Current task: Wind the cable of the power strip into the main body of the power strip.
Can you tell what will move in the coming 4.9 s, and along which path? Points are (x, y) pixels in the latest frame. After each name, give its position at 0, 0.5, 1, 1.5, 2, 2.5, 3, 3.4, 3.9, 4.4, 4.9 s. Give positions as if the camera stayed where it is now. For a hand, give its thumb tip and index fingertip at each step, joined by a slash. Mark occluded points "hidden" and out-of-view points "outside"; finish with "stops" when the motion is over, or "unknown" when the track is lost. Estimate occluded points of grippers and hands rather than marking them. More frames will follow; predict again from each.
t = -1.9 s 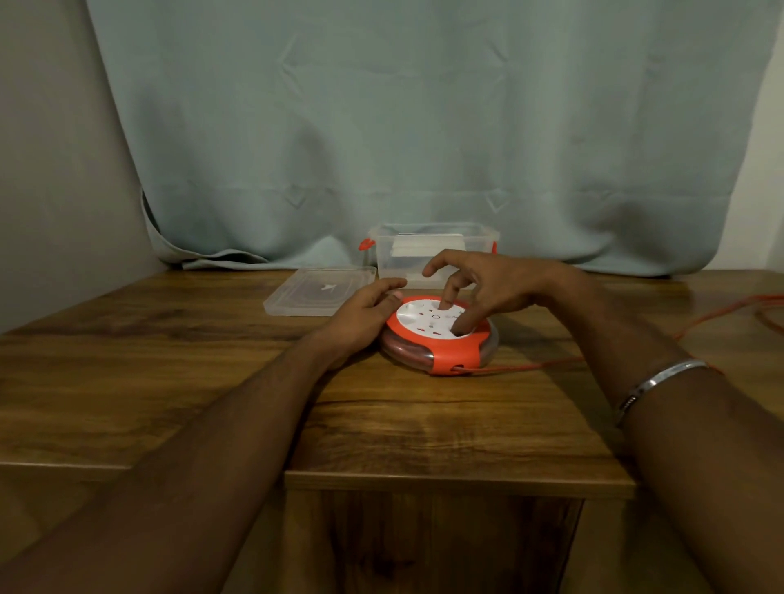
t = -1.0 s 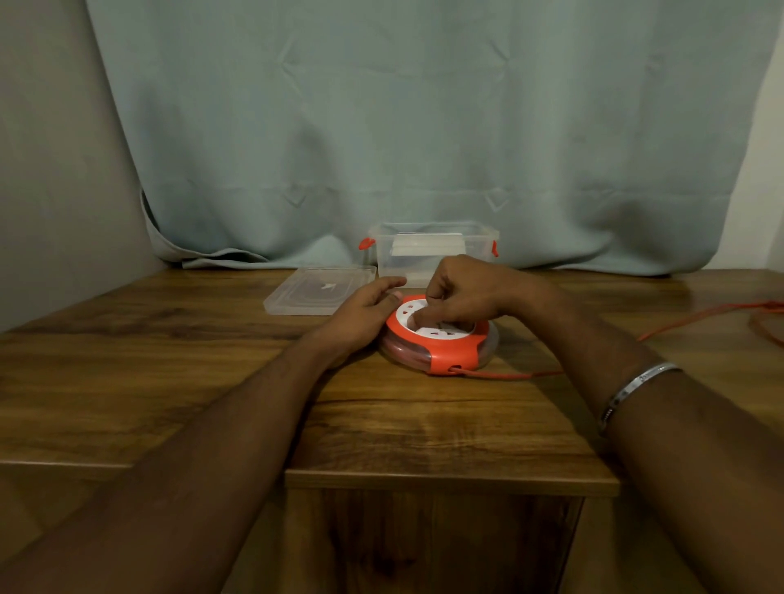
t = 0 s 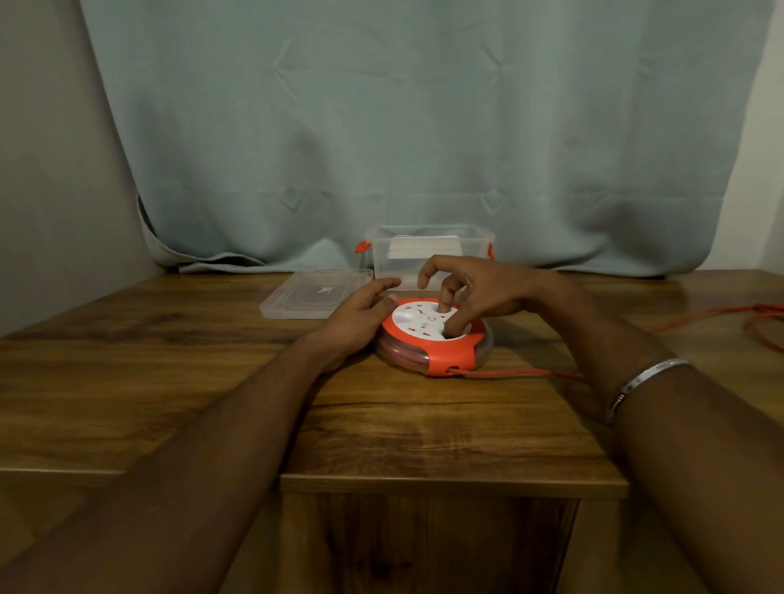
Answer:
right hand: (447, 331)/(422, 289) (428, 331)/(451, 328) (407, 322)/(442, 329) (465, 330)/(443, 302) (433, 338)/(448, 312) (408, 327)/(441, 328) (459, 327)/(423, 296) (448, 338)/(429, 280) (421, 331)/(448, 319) (454, 326)/(426, 299) (444, 336)/(436, 296)

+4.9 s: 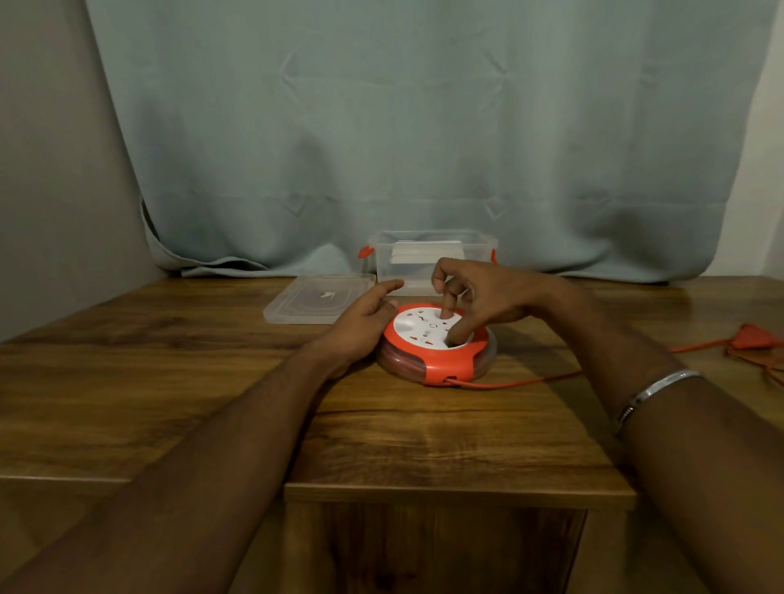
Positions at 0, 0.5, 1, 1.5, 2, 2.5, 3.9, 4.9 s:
left hand: (393, 297)/(402, 279) (393, 298)/(403, 280) (394, 299)/(404, 280) (394, 298)/(402, 278) (392, 298)/(402, 280) (393, 300)/(403, 281) (392, 299)/(403, 282) (389, 296)/(386, 272)
right hand: (448, 343)/(440, 302) (419, 335)/(450, 331) (450, 327)/(425, 316) (460, 338)/(436, 295) (436, 343)/(443, 316) (418, 329)/(442, 317) (435, 341)/(448, 326) (423, 340)/(456, 331)

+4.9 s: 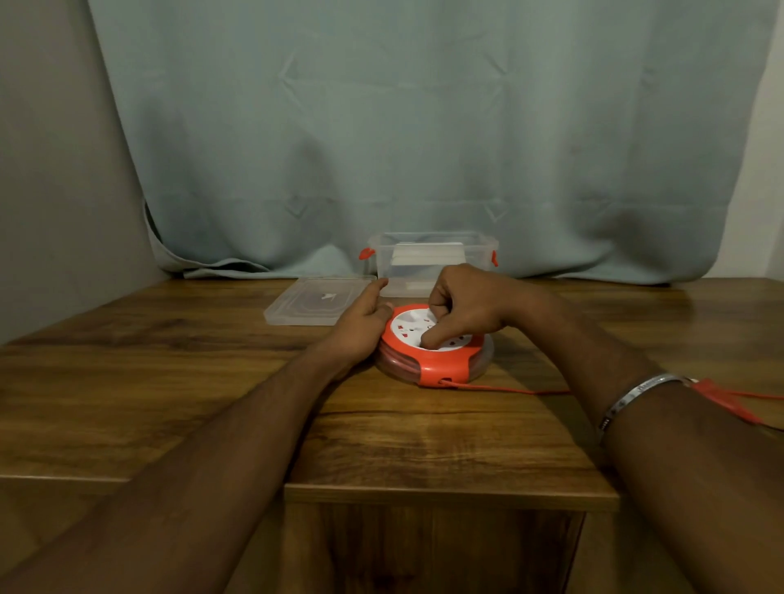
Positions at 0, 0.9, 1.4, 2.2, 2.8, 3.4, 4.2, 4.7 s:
left hand: (389, 298)/(386, 273) (392, 301)/(385, 273) (386, 300)/(371, 259) (390, 298)/(378, 261) (390, 299)/(379, 266) (389, 298)/(383, 263) (390, 300)/(375, 267) (389, 301)/(374, 269)
right hand: (422, 342)/(454, 332) (458, 331)/(444, 315) (437, 339)/(456, 314) (409, 326)/(449, 330) (463, 335)/(426, 303) (435, 341)/(432, 315) (410, 332)/(448, 336) (423, 325)/(432, 327)

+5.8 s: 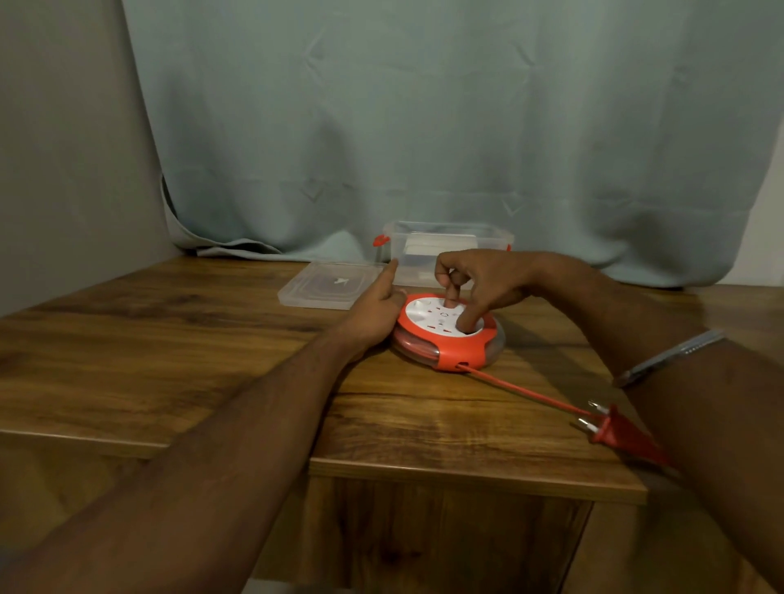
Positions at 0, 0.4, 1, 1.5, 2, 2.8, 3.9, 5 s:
right hand: (462, 326)/(448, 291) (446, 328)/(459, 308) (442, 327)/(481, 319) (453, 315)/(452, 305) (467, 333)/(461, 291) (425, 318)/(472, 325) (458, 336)/(450, 303) (438, 314)/(454, 317)

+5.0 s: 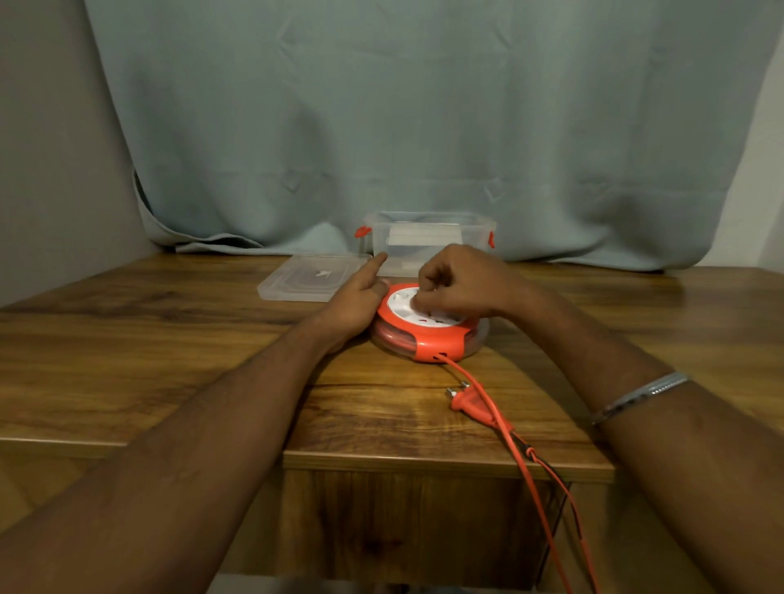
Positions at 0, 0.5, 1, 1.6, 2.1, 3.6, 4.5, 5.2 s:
left hand: (383, 280)/(383, 251) (383, 280)/(385, 253) (382, 279)/(382, 252) (384, 277)/(386, 253) (382, 278)/(391, 256) (381, 279)/(395, 258) (380, 281)/(397, 281) (378, 285)/(397, 286)
right hand: (418, 303)/(434, 305) (455, 320)/(421, 279) (423, 321)/(432, 294) (407, 312)/(456, 310) (424, 302)/(443, 293) (401, 304)/(453, 307) (447, 321)/(422, 271) (417, 314)/(439, 295)

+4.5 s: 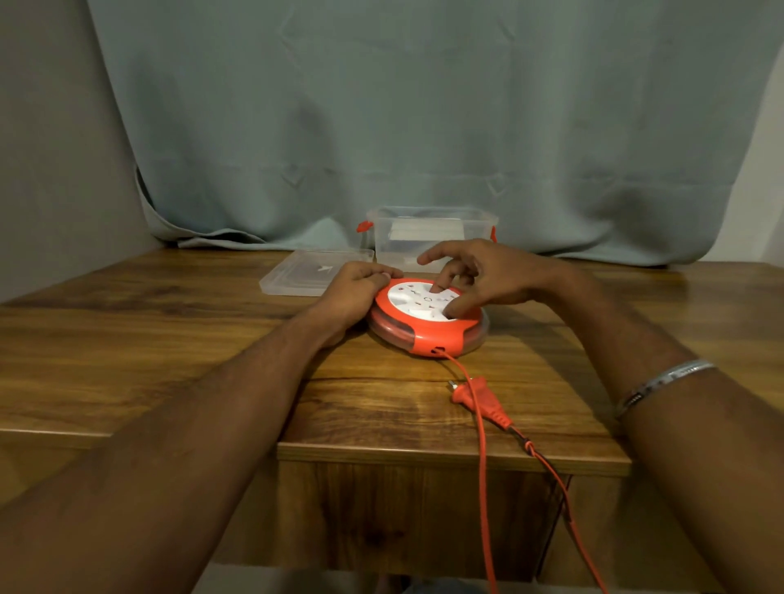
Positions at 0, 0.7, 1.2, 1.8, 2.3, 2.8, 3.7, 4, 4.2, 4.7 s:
left hand: (382, 276)/(399, 276) (380, 280)/(399, 280) (383, 280)/(400, 280) (385, 281)/(408, 278) (385, 278)/(405, 271) (385, 277)/(403, 271) (383, 279)/(392, 261) stops
right hand: (448, 315)/(424, 266) (419, 308)/(441, 289) (401, 294)/(445, 303) (454, 312)/(425, 268) (434, 316)/(452, 298) (407, 301)/(451, 310) (451, 319)/(433, 280) (430, 321)/(443, 298) (418, 314)/(456, 304) (417, 301)/(436, 301)

